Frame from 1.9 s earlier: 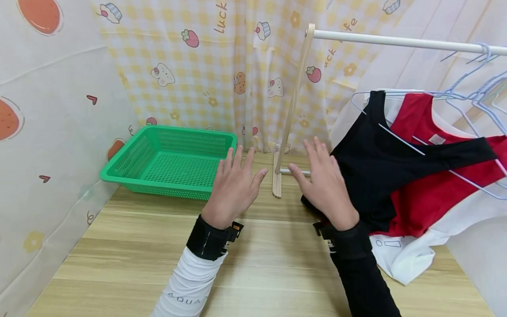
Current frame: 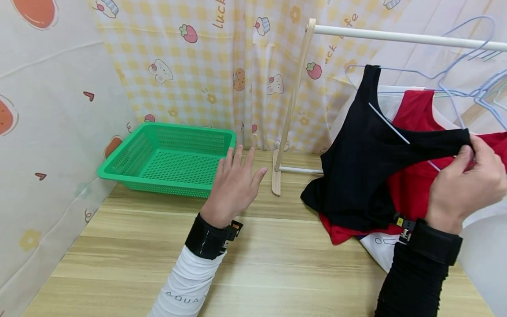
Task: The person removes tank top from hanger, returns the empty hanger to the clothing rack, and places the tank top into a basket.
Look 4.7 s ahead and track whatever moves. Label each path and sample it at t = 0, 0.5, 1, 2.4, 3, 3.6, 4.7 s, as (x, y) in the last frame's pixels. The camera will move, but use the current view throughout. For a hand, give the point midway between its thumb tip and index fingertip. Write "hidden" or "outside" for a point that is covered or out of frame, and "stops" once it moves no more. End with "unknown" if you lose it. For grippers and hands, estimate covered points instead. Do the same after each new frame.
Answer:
black tank top: (368, 163) (363, 172) (358, 182) (293, 211) (292, 216) (297, 206) (290, 221)
blue wire hanger: (421, 110) (405, 117) (385, 124) (309, 164) (319, 170) (326, 157) (365, 127)
left hand: (256, 157) (252, 151) (246, 133) (244, 149) (260, 156) (228, 138) (247, 165)

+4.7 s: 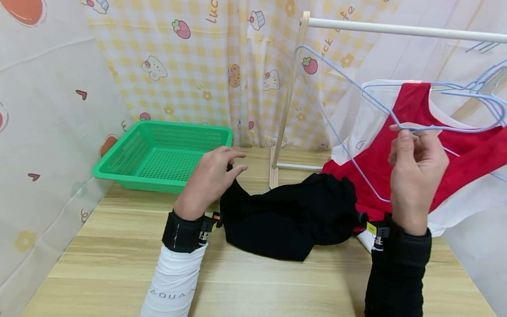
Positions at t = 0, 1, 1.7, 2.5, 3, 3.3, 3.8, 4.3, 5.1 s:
black tank top: (287, 217) (284, 221) (284, 221) (284, 221) (284, 221) (284, 221) (284, 221) (284, 221) (297, 215)
blue wire hanger: (360, 123) (337, 91) (309, 95) (306, 101) stops
left hand: (244, 163) (241, 161) (243, 164) (242, 159) (239, 147) (243, 147) (274, 167) (307, 205) (303, 228)
right hand: (396, 126) (352, 62) (313, 65) (320, 57) (315, 101) (320, 129) (333, 134) (333, 133) (338, 132)

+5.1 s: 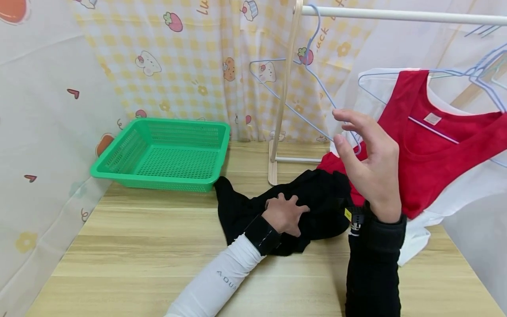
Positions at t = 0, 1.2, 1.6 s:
black tank top: (293, 210) (291, 197) (269, 165)
left hand: (302, 221) (289, 171) (262, 128)

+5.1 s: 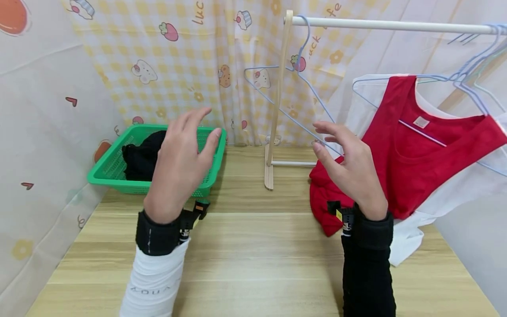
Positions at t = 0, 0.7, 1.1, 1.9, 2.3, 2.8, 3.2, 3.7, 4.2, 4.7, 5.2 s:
red tank top: (406, 159) (406, 159) (406, 159) (406, 159) (406, 159) (394, 161) (385, 155) (376, 159) (374, 184) (362, 203) (334, 193)
blue wire hanger: (443, 107) (443, 107) (443, 107) (443, 107) (443, 107) (441, 105) (445, 94) (435, 102) (429, 153) (390, 189) (348, 168)
left hand: (213, 118) (240, 139) (235, 140) (231, 139) unknown
right hand: (313, 135) (306, 139) (316, 133) (423, 71) (466, 71) (464, 75) (474, 58) (467, 59) (459, 123) (406, 172) (356, 151)

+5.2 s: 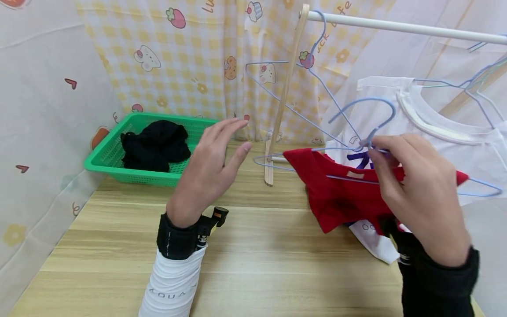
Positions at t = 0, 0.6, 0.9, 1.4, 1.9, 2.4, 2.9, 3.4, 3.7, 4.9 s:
red tank top: (353, 191) (294, 180) (285, 190) (284, 190) (291, 183) (297, 179) (295, 188) (286, 204) (286, 208) (285, 208)
blue wire hanger: (368, 166) (298, 144) (283, 150) (289, 154) (315, 151) (321, 148) (317, 124) (319, 116) (342, 116) (387, 131)
left hand: (247, 132) (249, 132) (249, 139) (244, 141) (229, 137) (210, 127) (234, 137) (246, 151) (239, 157) (241, 155)
right hand: (368, 151) (305, 124) (293, 131) (298, 135) (333, 128) (352, 127) (361, 124) (368, 125) (400, 125) (422, 128)

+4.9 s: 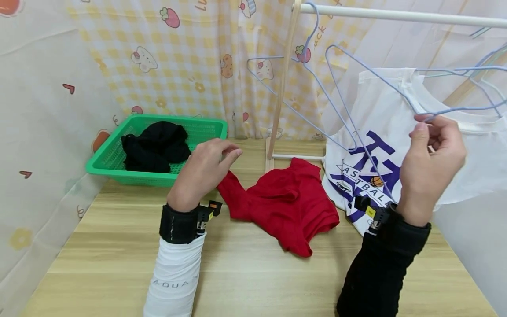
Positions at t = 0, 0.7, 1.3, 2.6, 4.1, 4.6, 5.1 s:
blue wire hanger: (384, 123) (345, 99) (330, 77) (311, 93) stops
left hand: (238, 153) (236, 152) (239, 153) (236, 148) (290, 179) (301, 204) (303, 205)
right hand: (420, 118) (370, 72) (346, 48) (313, 60) (319, 120) (326, 119) (326, 119)

